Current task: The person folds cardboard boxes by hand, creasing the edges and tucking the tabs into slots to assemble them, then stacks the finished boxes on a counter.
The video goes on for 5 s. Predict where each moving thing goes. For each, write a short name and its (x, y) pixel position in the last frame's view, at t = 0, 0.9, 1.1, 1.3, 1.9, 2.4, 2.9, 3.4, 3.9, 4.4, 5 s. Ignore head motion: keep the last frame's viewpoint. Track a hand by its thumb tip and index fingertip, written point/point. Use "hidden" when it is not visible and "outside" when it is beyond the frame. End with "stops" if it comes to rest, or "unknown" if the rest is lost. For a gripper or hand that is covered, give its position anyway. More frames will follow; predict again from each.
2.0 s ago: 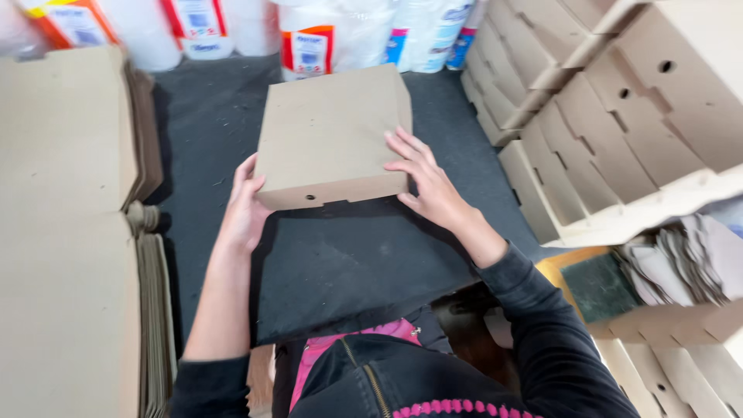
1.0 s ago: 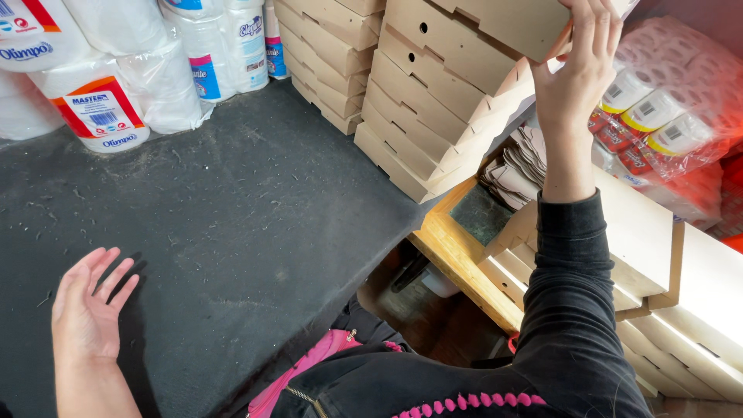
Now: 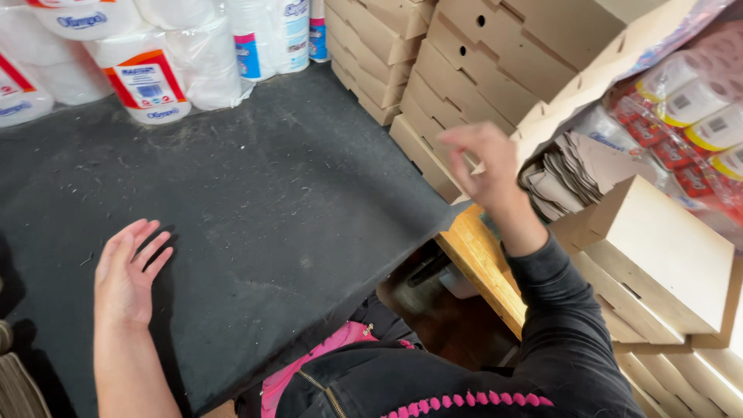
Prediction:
foldable brown cardboard box: outside outside outside outside outside outside outside outside outside outside (188, 146)
left hand: (124, 235)/(138, 225) (129, 249)/(136, 237) (133, 249)/(140, 238) (134, 251)/(139, 239) outside outside outside outside outside outside (189, 348)/(207, 341)
right hand: (475, 137)/(460, 128) (279, 264)/(272, 272) (278, 260)/(271, 269) (280, 263)/(273, 270) (263, 276)/(258, 279) (227, 271)/(234, 276) (218, 272)/(232, 274) (80, 333)/(82, 347) outside outside (272, 90)/(269, 72)

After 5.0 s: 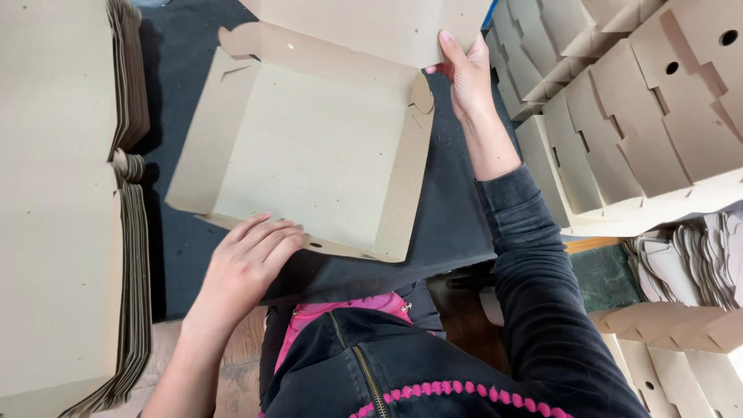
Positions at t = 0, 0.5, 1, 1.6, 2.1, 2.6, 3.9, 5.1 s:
foldable brown cardboard box: (339, 64) (349, 92) (348, 85) (347, 93) (345, 95) (345, 93) (343, 94) (351, 87)
left hand: (285, 242)/(300, 242) (344, 223)/(341, 225) (378, 208)/(382, 196) (373, 208)/(396, 186) (377, 210)/(395, 186) (378, 214)/(395, 187) (294, 213)/(285, 216) (267, 208)/(262, 204)
right hand: (443, 34)/(446, 15) (428, 58)/(430, 48) (464, 119)/(458, 98) (448, 205)/(450, 202) (427, 201)/(421, 197) (416, 199)/(410, 199) (331, 205)/(328, 206) (464, 117)/(473, 96)

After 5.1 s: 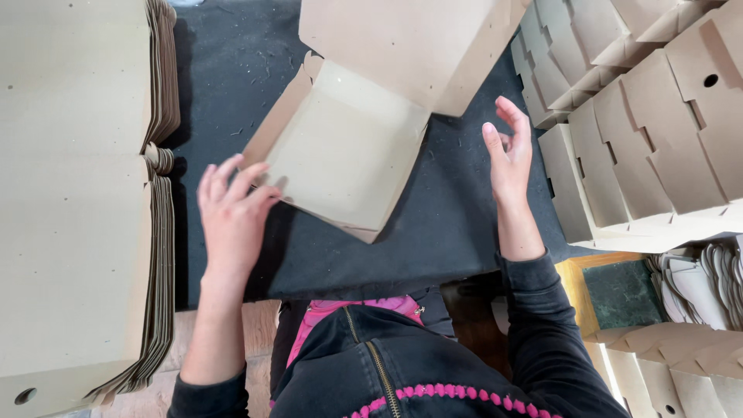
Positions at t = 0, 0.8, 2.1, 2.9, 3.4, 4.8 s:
foldable brown cardboard box: (374, 87) (401, 97) (386, 89) (359, 90) (335, 101) (340, 101)
left hand: (288, 203)/(282, 198) (319, 165)/(330, 154) (331, 139)/(319, 148) (314, 134)/(295, 132) (339, 182)/(353, 144) (386, 149)/(378, 148)
right hand: (487, 121)/(497, 99) (485, 147)/(481, 147) (392, 141)/(392, 141) (387, 151)/(395, 133) (483, 175)/(508, 118) (479, 147)/(479, 148)

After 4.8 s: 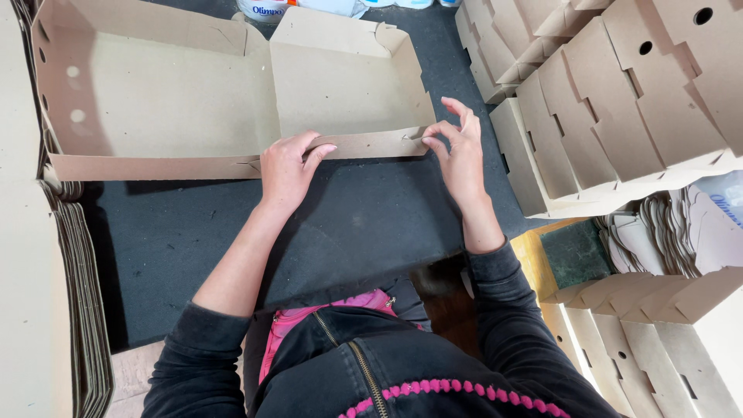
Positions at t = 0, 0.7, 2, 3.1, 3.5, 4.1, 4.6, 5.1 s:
foldable brown cardboard box: (273, 99) (279, 97) (272, 51) (253, 95) (249, 94) (271, 91) (281, 88) (324, 94)
left hand: (331, 147)/(323, 147) (336, 148)/(328, 148) outside (223, 165)/(216, 133) (262, 168)/(258, 153) (288, 154)/(291, 152) (259, 144)/(265, 145) (249, 164)/(245, 167)
right hand: (429, 135)/(429, 137) (446, 116)/(457, 103) (415, 167)/(433, 74) (343, 147)/(350, 149) (340, 150)/(350, 153) (339, 154)/(346, 156) (354, 147)/(362, 147) (357, 163)/(356, 145)

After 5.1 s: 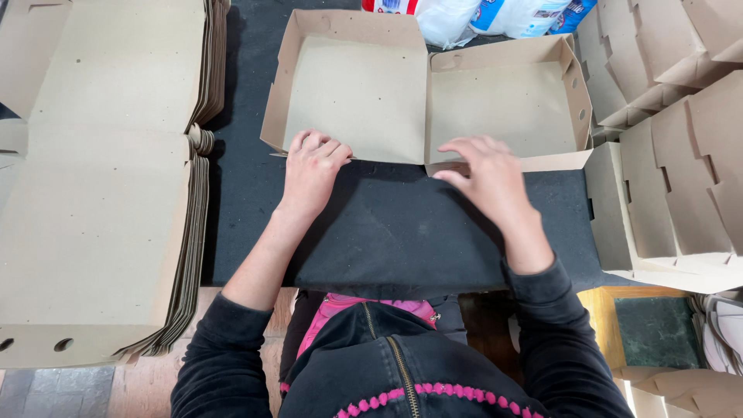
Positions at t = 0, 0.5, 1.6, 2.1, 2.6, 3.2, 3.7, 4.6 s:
foldable brown cardboard box: (427, 104) (422, 98) (423, 102) (424, 100) (418, 96) (440, 104) (425, 114) (410, 119)
left hand: (346, 155)/(342, 157) (286, 157)/(280, 148) (291, 145)/(291, 149) (300, 150)/(286, 134) (285, 82)/(244, 85) (409, 4)/outside (347, 135)/(354, 71) (352, 194)/(352, 142)
right hand: (443, 173)/(447, 156) (389, 159)/(393, 159) (398, 153)/(410, 162) (399, 153)/(406, 160) (408, 173)/(413, 146) (534, 144)/(553, 131) (527, 152)/(482, 142) (463, 163)/(473, 145)

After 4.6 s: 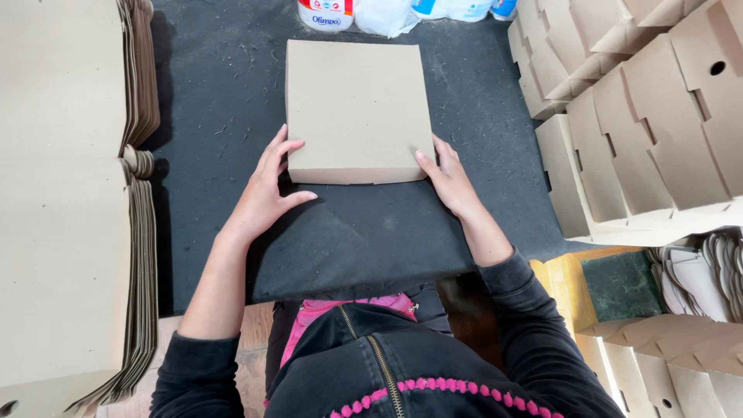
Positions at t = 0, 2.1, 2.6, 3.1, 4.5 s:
flat cardboard box blank: (58, 165) hidden hidden hidden outside
left hand: (309, 196)/(300, 142) (259, 127)/(273, 114) (259, 127)/(276, 116) (266, 129)/(282, 119) outside

